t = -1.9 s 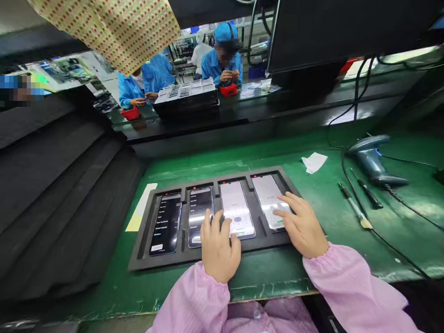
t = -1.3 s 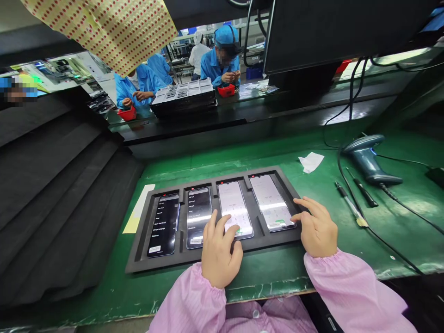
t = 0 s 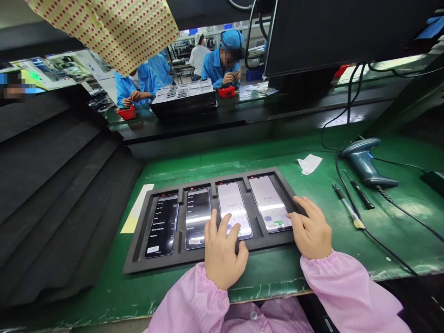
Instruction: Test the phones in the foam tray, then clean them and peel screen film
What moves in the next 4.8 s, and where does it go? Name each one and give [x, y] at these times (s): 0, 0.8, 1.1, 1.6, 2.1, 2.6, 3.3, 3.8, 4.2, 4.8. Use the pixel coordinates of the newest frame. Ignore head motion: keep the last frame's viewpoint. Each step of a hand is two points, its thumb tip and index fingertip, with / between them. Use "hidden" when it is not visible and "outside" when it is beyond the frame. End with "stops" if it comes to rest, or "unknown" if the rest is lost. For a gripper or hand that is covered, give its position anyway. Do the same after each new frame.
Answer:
black foam tray with four phones: [214, 216] [214, 216] [214, 216] [215, 216] [229, 221] stops
left hand: [237, 242]/[241, 229] [228, 241]/[231, 229] [199, 240]/[201, 228] [138, 234]/[124, 232] [138, 239]/[142, 230] [142, 241]/[143, 230] [155, 249]/[163, 237] [156, 246]/[157, 232] [154, 241]/[145, 227] [153, 244]/[146, 228]
right hand: [293, 214]/[284, 218] [279, 225]/[267, 222] [309, 217]/[294, 213] [307, 211]/[306, 194] [303, 224]/[297, 204] [265, 238]/[254, 219] [226, 245]/[219, 225] [289, 231]/[281, 210] [288, 203]/[283, 194] [249, 215]/[242, 204]

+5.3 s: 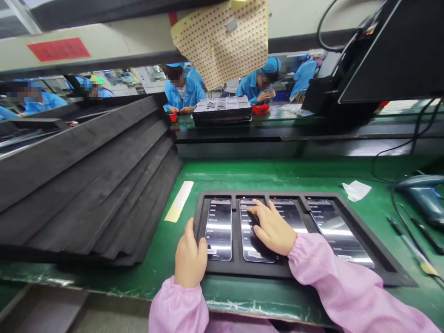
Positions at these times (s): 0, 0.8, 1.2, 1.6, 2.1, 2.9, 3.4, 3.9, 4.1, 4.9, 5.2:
left hand: [199, 238]/[192, 219] [193, 245]/[198, 230] [192, 250]/[207, 245] [198, 226]/[211, 219] [196, 242]/[211, 236] [200, 231]/[208, 222] [267, 256]/[283, 249] [280, 224]/[285, 219] [280, 226]/[285, 218] [282, 237]/[288, 231] [207, 237]/[194, 223]
right hand: [255, 225]/[247, 213] [291, 244]/[278, 224] [275, 252]/[261, 242] [267, 229]/[257, 219] [269, 251]/[257, 245] [283, 233]/[273, 222] [374, 246]/[353, 245] [354, 221]/[334, 215] [356, 224]/[335, 216] [360, 235]/[339, 233] [387, 236]/[382, 228]

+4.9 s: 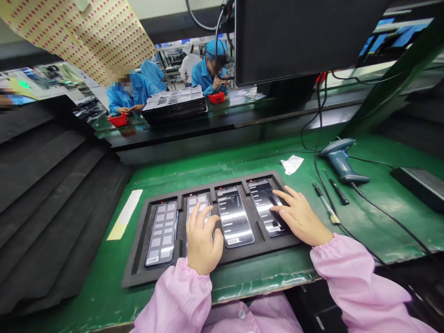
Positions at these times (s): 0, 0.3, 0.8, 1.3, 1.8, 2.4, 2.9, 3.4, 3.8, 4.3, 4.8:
left hand: [213, 231]/[220, 224] [137, 253]/[127, 241] [133, 254]/[135, 236] [148, 223]/[159, 210] [149, 223]/[158, 209] [147, 222]/[157, 208] [148, 221]/[155, 207] [144, 221]/[153, 219] [143, 223]/[149, 226] [142, 223]/[152, 216] [141, 218]/[147, 206]
right hand: [281, 210]/[271, 211] [302, 206]/[302, 198] [258, 207]/[255, 193] [195, 207]/[189, 202] [197, 216]/[191, 214] [204, 259]/[190, 257] [260, 219]/[255, 207] [271, 212]/[268, 188] [271, 194]/[269, 198] [272, 188]/[271, 194] [305, 203]/[297, 206]

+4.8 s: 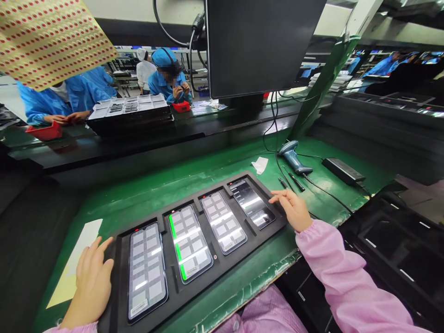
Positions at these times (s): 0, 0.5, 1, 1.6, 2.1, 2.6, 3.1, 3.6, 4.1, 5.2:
left hand: [106, 259]/[113, 240] [103, 256]/[111, 241] [105, 258]/[112, 239] [112, 266]/[124, 254] stops
right hand: [280, 197]/[274, 200] [267, 215]/[266, 216] [259, 214]/[258, 212] [193, 243]/[184, 237] [183, 224]/[177, 217] [198, 218]/[191, 215] [215, 250]/[202, 245] [220, 261]/[208, 267] [190, 225]/[182, 222] [216, 267]/[202, 274]

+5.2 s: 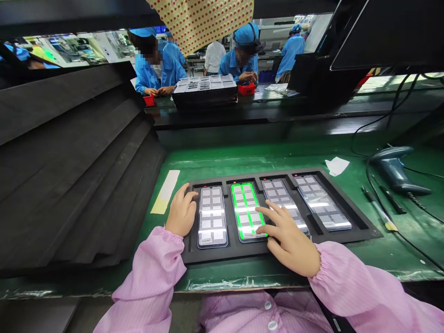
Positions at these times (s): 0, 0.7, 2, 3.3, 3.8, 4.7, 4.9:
right hand: [274, 238]/[258, 238] [264, 244]/[245, 241] [272, 239]/[256, 239] [249, 209]/[237, 204] [264, 205]/[252, 202] [251, 224]/[237, 217] [268, 219]/[252, 214]

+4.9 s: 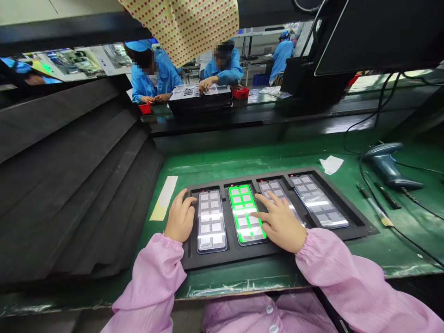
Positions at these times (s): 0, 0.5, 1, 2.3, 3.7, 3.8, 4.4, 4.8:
right hand: [266, 221]/[250, 216] [256, 236]/[240, 230] [270, 242]/[252, 238] [229, 210]/[216, 200] [216, 255]/[200, 252] [216, 256]/[201, 253] [224, 254]/[208, 253] [234, 252]/[217, 252]

